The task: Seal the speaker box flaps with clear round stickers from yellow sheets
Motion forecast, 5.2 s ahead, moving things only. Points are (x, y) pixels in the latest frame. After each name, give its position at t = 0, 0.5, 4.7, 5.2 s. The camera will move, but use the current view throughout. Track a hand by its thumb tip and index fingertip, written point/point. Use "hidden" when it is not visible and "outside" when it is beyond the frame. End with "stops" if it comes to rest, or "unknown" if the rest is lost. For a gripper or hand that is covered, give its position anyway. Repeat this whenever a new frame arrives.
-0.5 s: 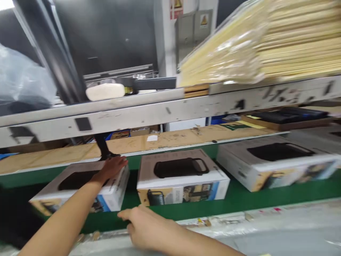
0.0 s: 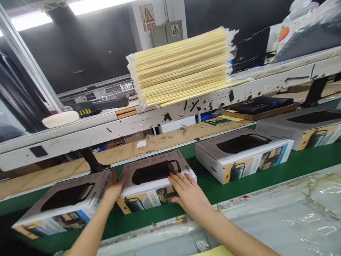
white speaker box: (156, 181) (188, 173) (164, 194) (164, 194)
left hand: (121, 173)/(122, 164) (156, 178)/(155, 175) unknown
right hand: (172, 196)/(166, 178) (218, 203)/(210, 185) outside outside

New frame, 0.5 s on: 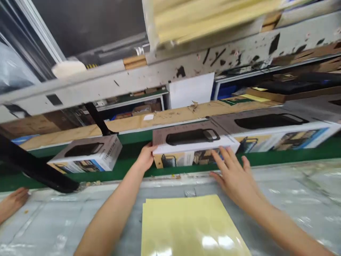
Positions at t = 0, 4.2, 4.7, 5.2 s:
white speaker box: (193, 144) (167, 156) stops
yellow sticker sheets: (192, 229) (192, 229) (192, 229) (176, 241)
right hand: (216, 171)/(213, 156) (178, 227)/(180, 235) (179, 224)/(178, 238) (175, 223)/(181, 227)

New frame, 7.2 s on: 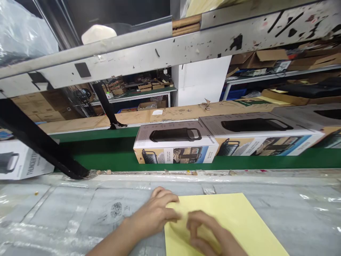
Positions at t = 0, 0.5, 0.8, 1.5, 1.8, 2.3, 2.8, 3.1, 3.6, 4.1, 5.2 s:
white speaker box: (175, 142) (175, 142) (175, 142) (165, 141) (157, 143) (156, 143) (158, 141) (154, 147) stops
left hand: (176, 217)/(179, 222) (167, 151)/(167, 142) (165, 151)/(166, 142) (136, 135)/(136, 131) (134, 140)/(138, 134) (131, 141)/(136, 135) (129, 138)/(128, 137) (139, 133)/(138, 141) (178, 220)/(179, 219) (179, 219)/(179, 219) (175, 217)/(187, 224)
right hand: (199, 220)/(194, 206) (175, 149)/(171, 138) (171, 146)/(165, 136) (140, 128)/(142, 126) (128, 132)/(130, 129) (134, 132)/(128, 132) (148, 138)/(136, 133) (201, 217)/(192, 219) (200, 239)/(195, 252) (203, 242)/(192, 249) (224, 252)/(193, 231)

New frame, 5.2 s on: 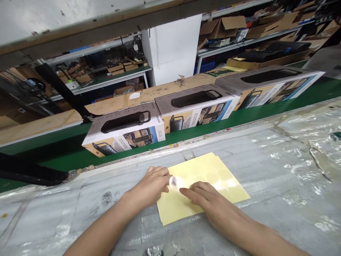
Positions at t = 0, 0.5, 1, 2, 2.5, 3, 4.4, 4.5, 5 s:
white speaker box: (125, 130) (125, 130) (125, 130) (125, 130) (125, 130) (125, 130) (73, 130) (70, 131) (73, 132)
left hand: (164, 187)/(174, 189) (165, 187)/(178, 188) (119, 118)/(125, 115) (106, 110)/(109, 109) (79, 121)/(85, 129) (149, 159)/(150, 163) (108, 131)/(104, 123) (107, 131)/(104, 123) (107, 130)/(111, 130)
right hand: (203, 198)/(177, 193) (207, 209)/(188, 202) unknown

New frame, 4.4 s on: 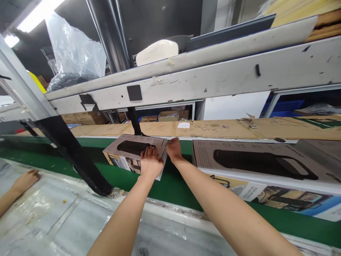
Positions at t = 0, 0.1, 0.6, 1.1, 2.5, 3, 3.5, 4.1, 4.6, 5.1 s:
white speaker box: (136, 154) (134, 154) (132, 152) (119, 153) stops
white speaker box: (264, 174) (264, 174) (264, 174) (264, 174) (264, 174) (264, 174) (264, 174) (264, 174) (264, 174) (218, 169)
clear round sticker: hidden hidden hidden hidden hidden hidden (283, 221) (217, 166) hidden hidden
left hand: (157, 159)/(156, 149) (157, 158)/(155, 148) (158, 159)/(160, 158) outside outside unknown

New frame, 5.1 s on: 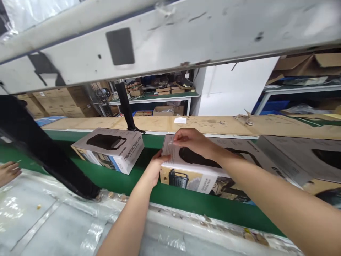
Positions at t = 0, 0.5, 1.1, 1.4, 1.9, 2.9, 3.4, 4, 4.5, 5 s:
white speaker box: (218, 167) (202, 165) (215, 171) (251, 197) stops
left hand: (172, 156)/(172, 147) (166, 156)/(168, 146) (163, 154)/(163, 145) (182, 164)/(180, 156) outside outside outside (196, 153)/(201, 150) (171, 140)/(172, 143) (170, 139)/(171, 141)
right hand: (173, 142)/(176, 142) (165, 141)/(157, 136) (193, 161)/(183, 155) outside outside outside outside (339, 244)/(326, 194) (177, 138)/(176, 127) unknown

